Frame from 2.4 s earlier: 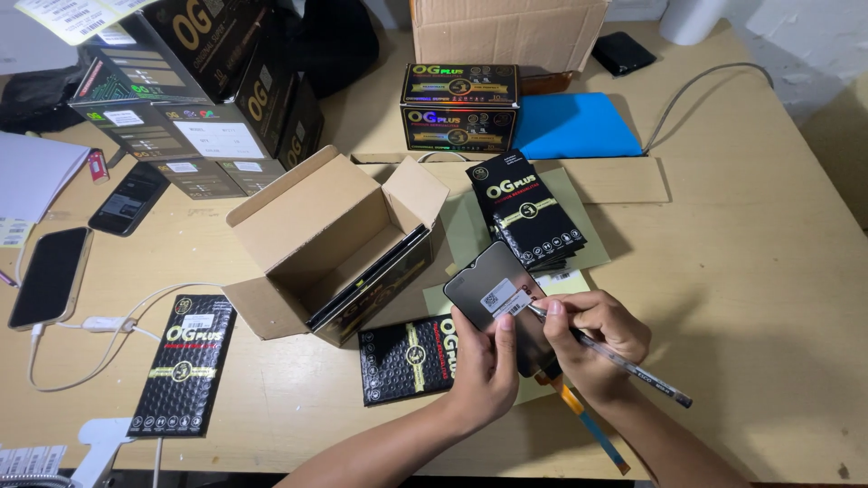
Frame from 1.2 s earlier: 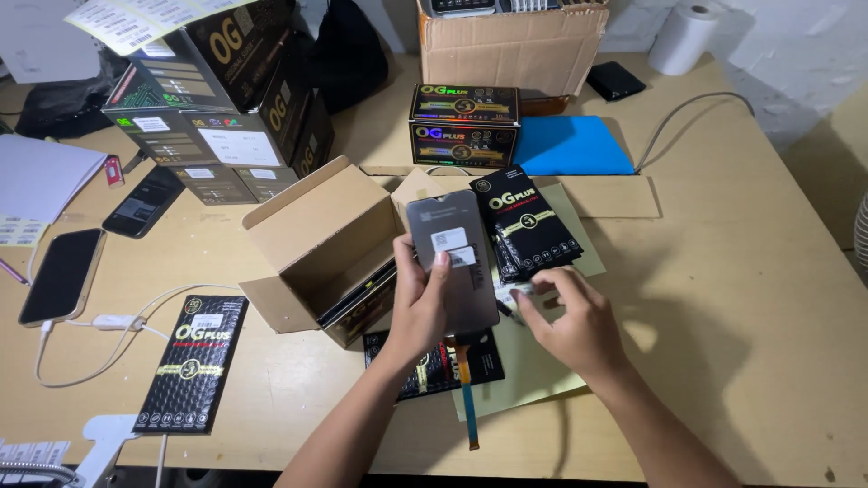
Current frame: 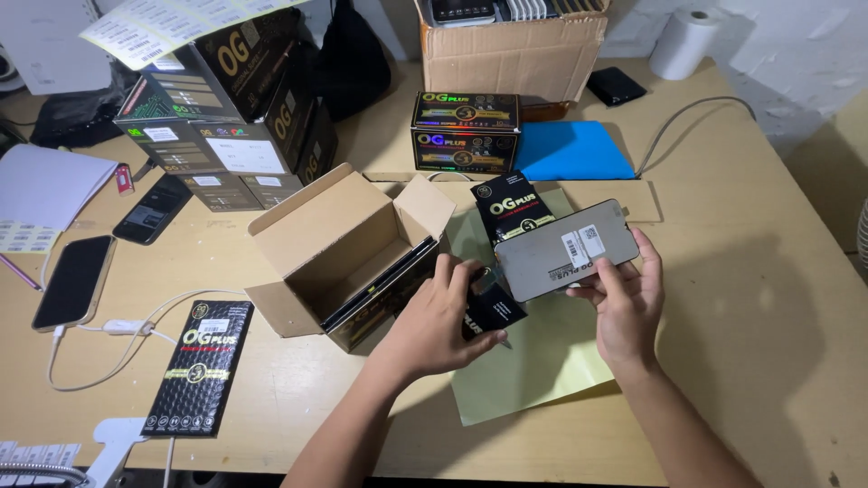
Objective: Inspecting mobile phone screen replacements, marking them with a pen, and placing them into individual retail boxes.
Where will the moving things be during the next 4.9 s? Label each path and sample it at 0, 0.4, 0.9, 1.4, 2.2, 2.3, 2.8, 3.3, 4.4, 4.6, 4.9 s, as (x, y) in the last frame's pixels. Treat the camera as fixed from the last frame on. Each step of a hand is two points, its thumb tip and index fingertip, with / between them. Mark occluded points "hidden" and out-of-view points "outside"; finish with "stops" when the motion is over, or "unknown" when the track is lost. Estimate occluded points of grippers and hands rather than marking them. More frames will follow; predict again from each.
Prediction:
phone replacement screen with flex cable: (566, 249) (542, 262) hidden hidden hidden hidden hidden hidden hidden hidden hidden
black and clear pen: (503, 342) (503, 342) (503, 342) (449, 321) (433, 274) stops
black OG Plus retail sleeve: (480, 306) (484, 297) (495, 287) (391, 243) (403, 254) (411, 249) hidden hidden hidden hidden hidden
black OG Plus retail sleeve: (514, 211) (514, 211) (514, 211) (514, 211) (514, 211) (514, 211) (522, 226) (555, 216) (505, 327) (512, 323) (481, 328)
left hand: (498, 344)/(479, 269) (509, 324)/(484, 246) (479, 298)/(481, 261) (377, 264)/(380, 233) (405, 262)/(392, 236) (424, 264)/(414, 236) (484, 321)/(484, 306) (492, 301)/(485, 267) (510, 369)/(522, 277) (518, 366)/(509, 265) (499, 353)/(476, 285)
right hand: (606, 264)/(635, 231) (563, 293)/(574, 257) (542, 308)/(549, 276) (480, 344)/(474, 326) (483, 318)/(480, 282) (493, 314)/(491, 283) (567, 248)/(578, 238) (603, 250)/(605, 231) (543, 339)/(538, 333) (559, 313)/(552, 314) (622, 250)/(608, 250)

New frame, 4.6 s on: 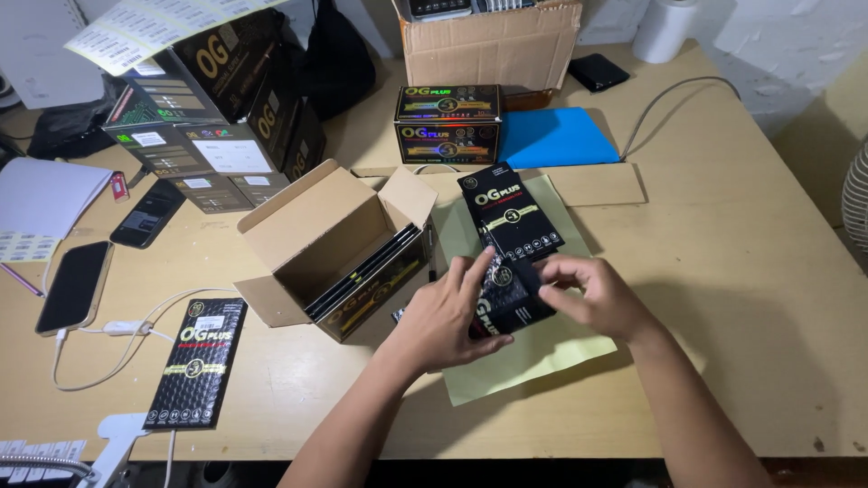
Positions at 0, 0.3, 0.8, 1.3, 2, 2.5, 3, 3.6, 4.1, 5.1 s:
black OG Plus retail sleeve: (494, 302) (465, 310) (403, 325) stops
phone replacement screen with flex cable: hidden (548, 250) (512, 239) (474, 239) (471, 242) (466, 234) (469, 250) (481, 269) (487, 287) (470, 232)
left hand: (503, 344)/(490, 247) (486, 334)/(462, 269) (450, 260)/(461, 250) (426, 240)/(437, 224) (442, 269)/(440, 251) (435, 273)/(431, 242) (428, 285)/(428, 254) (435, 272)/(444, 268) (420, 268)/(431, 275) (425, 243)/(451, 224)
right hand: (541, 292)/(535, 293) (602, 228)/(589, 229) (586, 229)/(568, 224) (544, 258)/(540, 241) (510, 319)/(508, 320) (554, 292)/(555, 293) (552, 312)/(556, 311) (557, 274)/(558, 284) (578, 267)/(571, 270) (607, 228)/(605, 229)

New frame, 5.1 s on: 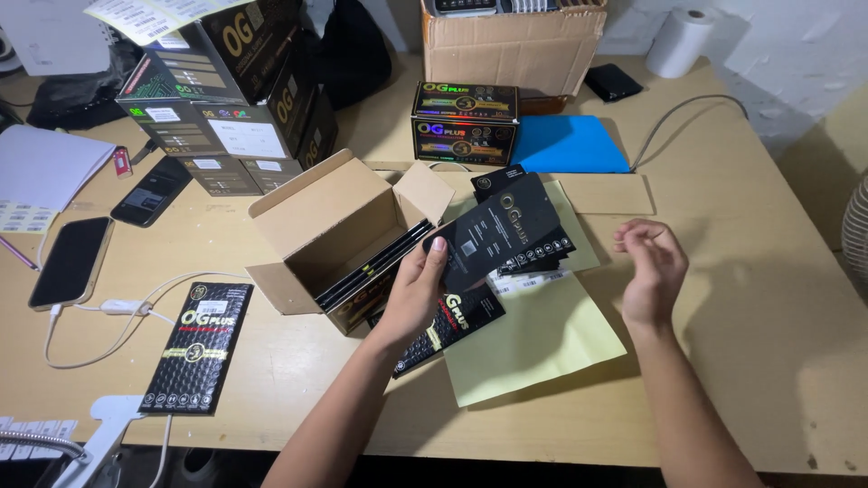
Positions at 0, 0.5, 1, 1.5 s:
phone replacement screen with flex cable: (492, 232) (507, 253) (518, 257) (564, 316)
left hand: (447, 240)/(473, 223) (469, 264)/(488, 237) (463, 247)/(489, 249) (507, 315)/(532, 311)
right hand: (625, 237)/(623, 238) (530, 283)/(515, 255) (596, 272)/(587, 230) (592, 282)/(597, 275)

